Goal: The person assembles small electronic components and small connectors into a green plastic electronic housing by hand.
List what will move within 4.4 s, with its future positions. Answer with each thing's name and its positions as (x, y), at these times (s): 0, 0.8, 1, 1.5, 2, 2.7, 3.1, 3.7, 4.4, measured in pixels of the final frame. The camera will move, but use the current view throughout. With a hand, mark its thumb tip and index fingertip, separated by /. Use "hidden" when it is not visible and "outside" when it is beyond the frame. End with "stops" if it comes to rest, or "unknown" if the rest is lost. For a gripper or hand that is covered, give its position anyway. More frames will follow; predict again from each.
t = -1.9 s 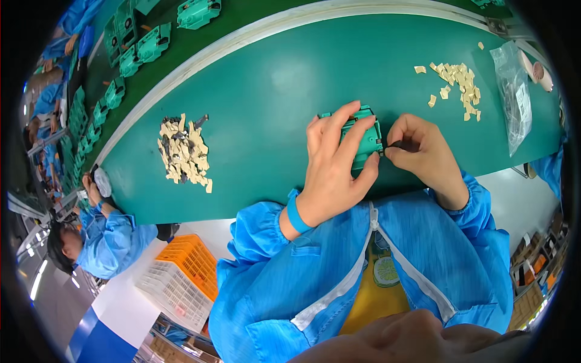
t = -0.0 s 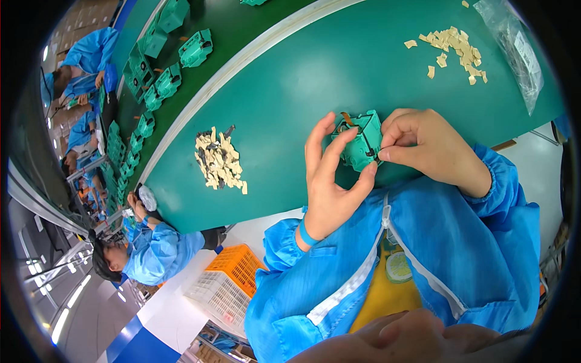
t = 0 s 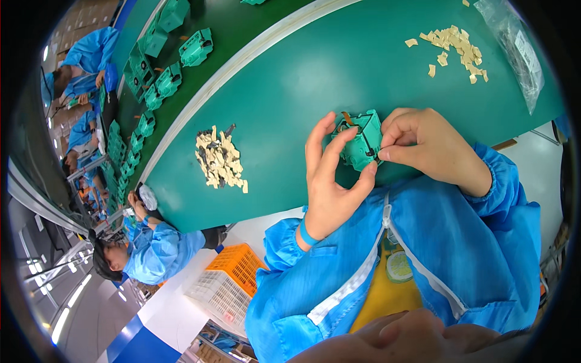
green plastic housing: (360, 141) (355, 144) (353, 143) (199, 41) (205, 50) stops
small black flex connector: (378, 158) (367, 162) (366, 154) hidden hidden hidden hidden hidden hidden
small black flex connector: hidden hidden hidden hidden hidden hidden (369, 99) (384, 101) (412, 85)
left hand: (367, 166)/(356, 129) (355, 167)/(346, 130) (358, 164)/(342, 125) (239, 28)/(212, 27) (239, 120)/(233, 116) (330, 121)/(329, 119) (371, 120)/(374, 107) (381, 111)/(377, 105) (409, 99)/(410, 91)
right hand: (385, 154)/(387, 149) (374, 159)/(381, 153) (373, 141)/(381, 127) (377, 112)/(376, 106) (388, 116)/(388, 117) (366, 121)/(366, 131) (380, 116)/(373, 97) (394, 103)/(383, 100) (416, 88)/(406, 90)

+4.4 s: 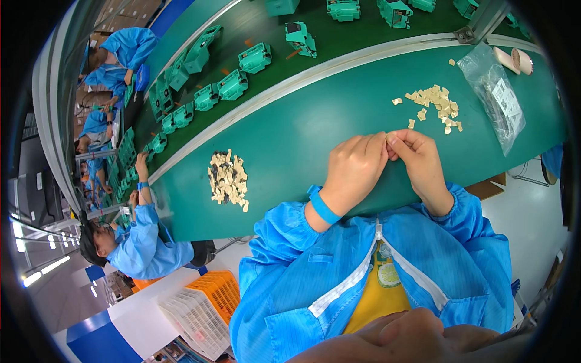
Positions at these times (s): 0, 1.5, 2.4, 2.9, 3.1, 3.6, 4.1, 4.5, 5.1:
green plastic housing: (300, 39) (300, 39) (300, 39) (300, 39) (300, 39) (300, 39) (320, 137) (346, 138) (348, 139)
small black flex connector: (387, 135) (428, 118) (418, 127) (393, 111) (374, 115) (333, 106) (298, 100) (386, 123) (389, 149)
left hand: (382, 146)/(383, 139) (403, 108)/(399, 103) (413, 134)/(413, 127) (385, 122)/(387, 117) (369, 125)/(370, 124) (318, 136)/(315, 137) (321, 148)/(315, 136) (356, 174)/(341, 145) (366, 164)/(365, 136)
right hand: (390, 138)/(383, 139) (435, 119)/(428, 119) (426, 133)/(425, 129) (440, 90)/(441, 91) (436, 89)/(442, 93) (293, 60)/(295, 41) (345, 115)/(306, 93) (386, 124)/(387, 120) (386, 154)/(392, 152)

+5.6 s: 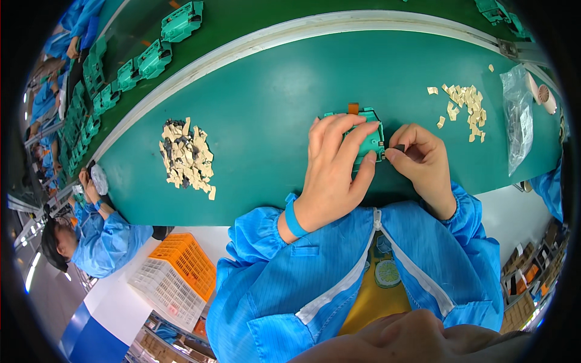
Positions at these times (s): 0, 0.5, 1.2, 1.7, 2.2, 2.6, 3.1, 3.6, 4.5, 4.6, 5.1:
green plastic housing: (360, 136) (362, 138) (363, 141) (359, 156) (357, 161) (360, 161) (338, 110) (206, 15) stops
green plastic housing: outside outside outside outside outside outside outside outside (354, 109) (353, 108) (364, 118)
small black flex connector: (396, 150) (395, 151) (390, 147) (373, 172) (365, 177) (366, 175) hidden hidden hidden hidden hidden
left hand: (365, 157)/(373, 127) (371, 159)/(375, 128) (374, 165)/(368, 122) (357, 184)/(352, 136) (349, 182)/(346, 140) (353, 182)/(347, 139) (330, 125)/(311, 80) outside (207, 147)/(202, 144) (213, 150)/(208, 148) (222, 137)/(218, 143)
right hand: (389, 154)/(401, 153) (387, 155)/(399, 155) (389, 151)/(392, 151) (380, 172)/(381, 170) (373, 178)/(377, 177) (373, 176)/(382, 179) (402, 124)/(398, 119) (406, 133)/(405, 132) (366, 144)/(384, 95) (364, 141)/(381, 94) (384, 141)/(408, 99)

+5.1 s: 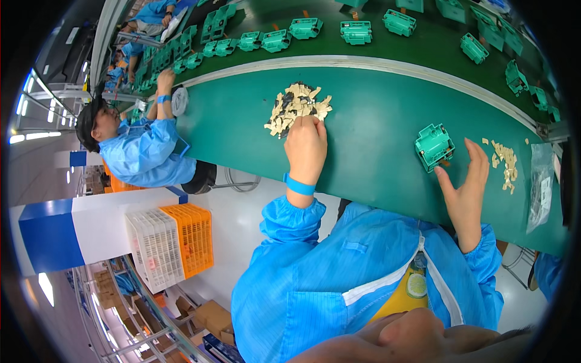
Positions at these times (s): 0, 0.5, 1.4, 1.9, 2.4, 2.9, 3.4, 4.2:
small black flex connector: hidden hidden (449, 172) (475, 178) (494, 184) (486, 186) (469, 203) (469, 169)
left hand: (323, 122)/(317, 125) (328, 129)/(326, 127) (444, 176)/(447, 169) (464, 193)/(467, 188) (495, 168)/(494, 162) (482, 190)/(480, 185) (459, 210)/(462, 206) (426, 175)/(439, 152)
right hand: (442, 171)/(466, 140) (414, 168)/(418, 149) (452, 178)/(449, 172) (467, 195)/(465, 192) (500, 189)/(501, 180) (489, 194)/(491, 189) (505, 174)/(505, 175) (472, 169)/(468, 173)

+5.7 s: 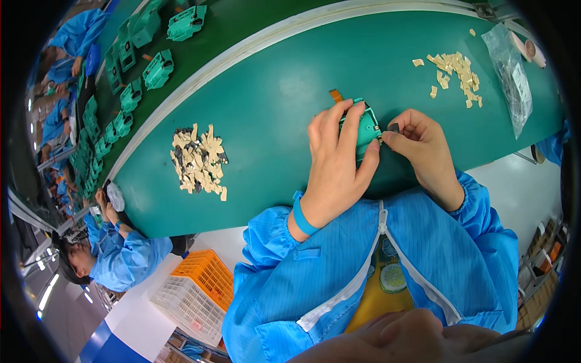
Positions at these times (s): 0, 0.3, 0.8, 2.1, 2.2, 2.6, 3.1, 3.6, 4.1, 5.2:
green plastic housing: (359, 130) (361, 129) (363, 129) (366, 149) (363, 152) (363, 156) (362, 156) (362, 154) (358, 148) (183, 29)
small black flex connector: (391, 130) (392, 130) (392, 129) (379, 162) (377, 165) (372, 172) (370, 171) (369, 169) (377, 151) hidden
left hand: (369, 146)/(361, 107) (370, 144)/(362, 108) (370, 143)/(362, 107) (366, 173)/(351, 133) (362, 175)/(348, 137) (360, 178)/(349, 143) (359, 177)/(350, 144) (360, 175)/(348, 142) (370, 160)/(352, 120) (219, 118)/(213, 120)
right hand: (385, 134)/(391, 134) (387, 135)/(392, 135) (386, 137)/(394, 135) (386, 159)/(387, 157) (385, 163)/(384, 160) (380, 165)/(385, 164) (378, 169)/(385, 167) (375, 159)/(385, 146) (378, 145)/(384, 130) (365, 100)/(367, 99)

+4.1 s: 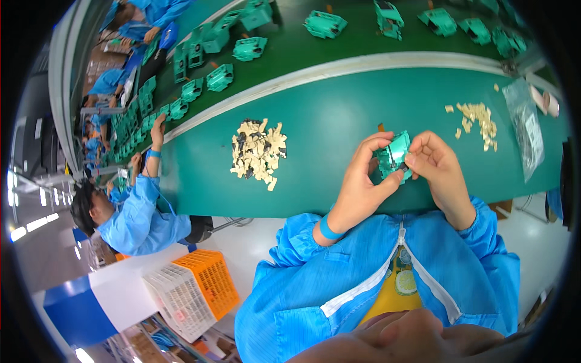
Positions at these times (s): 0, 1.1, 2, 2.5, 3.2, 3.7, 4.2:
green plastic housing: (392, 157) (272, 39) stops
small black flex connector: hidden hidden hidden (406, 119) (458, 126) (471, 122) (461, 117)
left hand: (397, 174)/(389, 140) (278, 121)/(272, 121) (285, 107)/(276, 111) (398, 124)/(396, 116) (452, 124)/(453, 119) (466, 121)/(469, 115) (456, 121)/(456, 115)
right hand: (405, 161)/(411, 151) (399, 133)/(401, 133) (338, 143)/(341, 140) (413, 116)/(413, 125) (462, 132)/(461, 133) (475, 129)/(475, 127) (468, 125)/(469, 120)

